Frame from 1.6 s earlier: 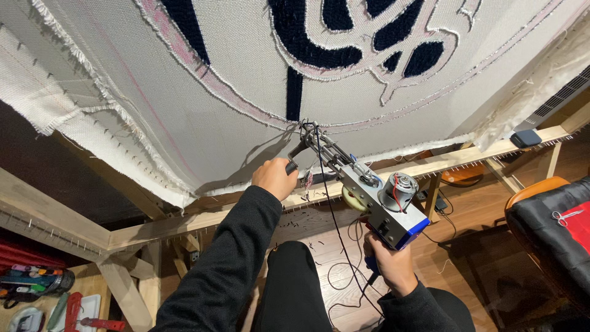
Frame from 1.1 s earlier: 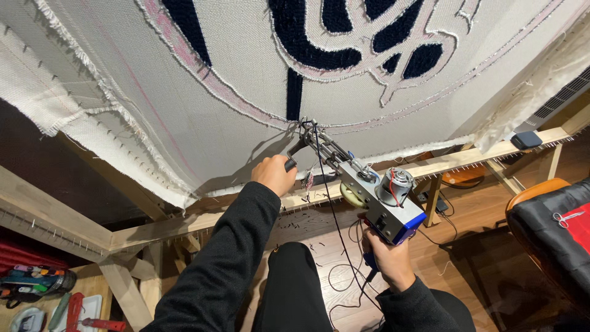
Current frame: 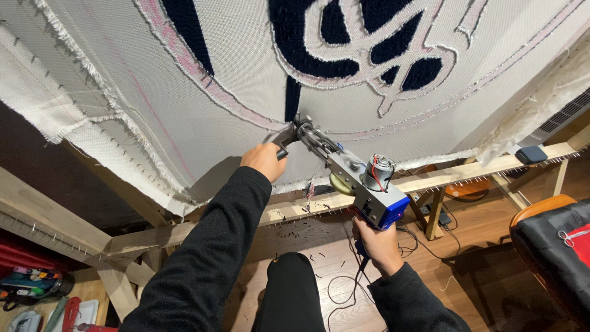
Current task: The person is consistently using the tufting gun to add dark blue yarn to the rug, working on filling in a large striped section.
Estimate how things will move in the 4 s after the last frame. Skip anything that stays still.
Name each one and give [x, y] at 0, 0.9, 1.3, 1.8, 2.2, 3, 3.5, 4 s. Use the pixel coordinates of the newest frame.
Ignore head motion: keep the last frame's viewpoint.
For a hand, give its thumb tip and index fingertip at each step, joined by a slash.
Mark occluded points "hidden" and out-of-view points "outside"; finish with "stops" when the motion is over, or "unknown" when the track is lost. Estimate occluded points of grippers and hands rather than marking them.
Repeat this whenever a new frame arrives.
silver and blue tufting gun: [356, 179] [362, 172] [363, 166] [369, 159] [373, 155] [387, 163] [403, 180] [404, 195]
left hand: [284, 162]/[276, 170] [284, 151]/[277, 159] [284, 148]/[276, 155] [284, 139]/[278, 143] [285, 131]/[276, 137] [315, 146]/[293, 142] [345, 171]/[343, 170] [347, 192]/[342, 190]
right hand: [360, 223]/[361, 228] [363, 218]/[363, 213] [363, 208]/[364, 212] [367, 205]/[371, 192] [373, 200]/[374, 210] [386, 209]/[387, 196] [401, 227]/[409, 204] [402, 241]/[397, 237]

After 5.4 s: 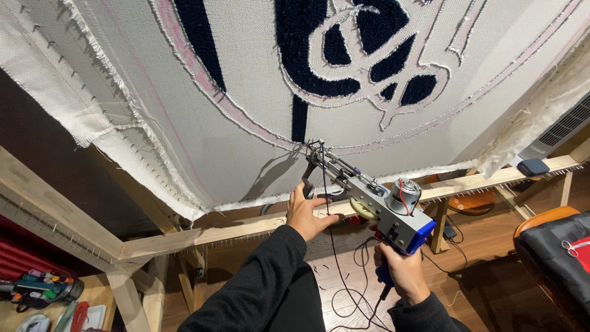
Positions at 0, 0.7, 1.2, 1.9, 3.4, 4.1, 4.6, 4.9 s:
silver and blue tufting gun: [378, 206] [378, 206] [379, 206] [374, 197] [364, 175] [369, 166] [372, 160] [373, 155]
left hand: [339, 221]/[328, 207] [340, 222]/[329, 209] [340, 221]/[329, 208] [336, 214]/[324, 201] [286, 168]/[280, 173] [287, 157]/[279, 164] [287, 148]/[278, 156] [288, 144]/[279, 149]
right hand: [382, 247]/[385, 244] [381, 249]/[385, 248] [381, 248]/[385, 248] [376, 238]/[381, 242] [363, 215]/[366, 221] [370, 208]/[372, 208] [371, 203]/[372, 210] [373, 200]/[373, 207]

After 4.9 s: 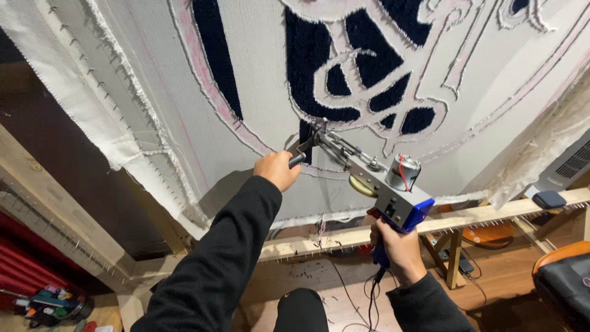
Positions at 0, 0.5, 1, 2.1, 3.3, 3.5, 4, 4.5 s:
silver and blue tufting gun: [378, 184] [384, 189] [404, 212] [427, 227] [415, 229] [418, 228] [412, 229] [384, 235]
left hand: [297, 171]/[289, 176] [303, 175]/[296, 181] [346, 192]/[340, 202] [319, 138]/[318, 132] [345, 213]/[345, 222] [348, 216]/[349, 223] [350, 217]/[358, 230] [334, 228]/[325, 240]
right hand: [378, 226]/[378, 233] [380, 231]/[382, 242] [402, 257]/[407, 253] [420, 276]/[428, 285] [412, 279]/[422, 294] [414, 279]/[424, 295] [410, 279]/[420, 295] [386, 280]/[390, 284]

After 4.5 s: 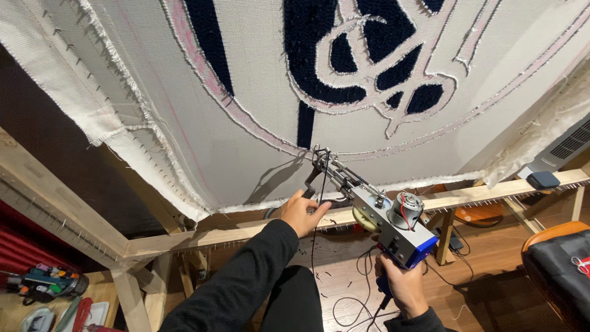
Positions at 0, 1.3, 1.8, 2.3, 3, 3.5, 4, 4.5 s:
silver and blue tufting gun: [381, 216] [363, 191] [367, 187] [373, 181] [377, 168] [381, 162] [387, 175] [417, 193]
left hand: [330, 209]/[320, 221] [317, 185]/[303, 191] [320, 181]/[301, 188] [321, 172]/[298, 184] [326, 158]/[291, 176] [327, 150]/[294, 173] [342, 175]/[318, 161] [339, 176]/[340, 174]
right hand: [381, 260]/[384, 265] [365, 226]/[364, 217] [367, 222]/[369, 210] [371, 220]/[374, 217] [376, 213]/[378, 218] [376, 206]/[379, 210] [382, 221]/[384, 219] [402, 239]/[411, 253]

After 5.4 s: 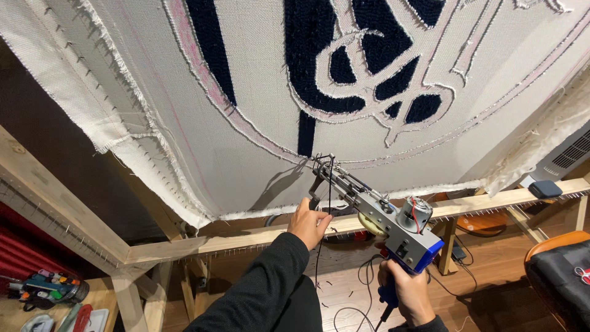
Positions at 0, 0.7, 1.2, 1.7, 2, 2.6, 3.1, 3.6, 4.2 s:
silver and blue tufting gun: [387, 223] [382, 218] [365, 199] [369, 196] [372, 192] [376, 184] [379, 177] [381, 171] [404, 193]
left hand: [331, 220]/[331, 221] [331, 217]/[326, 215] [325, 201]/[309, 192] [328, 198]/[310, 187] [328, 195]/[308, 183] [331, 186]/[308, 174] [330, 177]/[307, 165] [332, 169]/[308, 155] [341, 185]/[338, 184]
right hand: [385, 265]/[378, 254] [377, 258]/[383, 266] [366, 236]/[366, 235] [371, 234]/[371, 231] [373, 232]/[373, 231] [374, 224]/[376, 228] [376, 219]/[373, 218] [378, 213]/[379, 214] [398, 241]/[399, 246]

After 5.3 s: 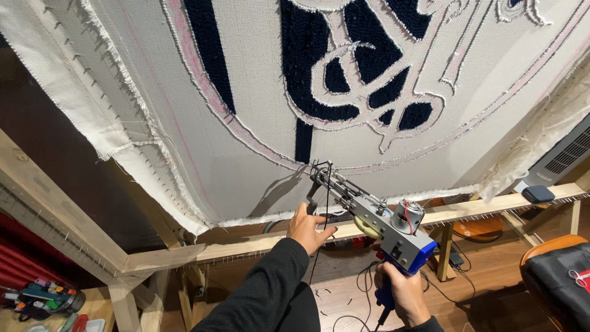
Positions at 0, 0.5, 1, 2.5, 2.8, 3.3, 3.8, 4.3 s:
silver and blue tufting gun: [382, 228] [381, 226] [382, 226] [363, 201] [366, 199] [368, 191] [372, 187] [374, 179]
left hand: [335, 232]/[326, 224] [334, 229]/[325, 225] [328, 226]/[324, 237] [320, 202]/[303, 195] [323, 202]/[302, 194] [324, 195]/[302, 186] [327, 187]/[303, 179] [328, 179]/[303, 171]
right hand: [380, 269]/[385, 279] [380, 268]/[373, 257] [379, 268]/[380, 274] [365, 236]/[368, 242] [367, 236]/[361, 234] [370, 233]/[364, 234] [374, 227]/[375, 225] [375, 222]/[375, 228]

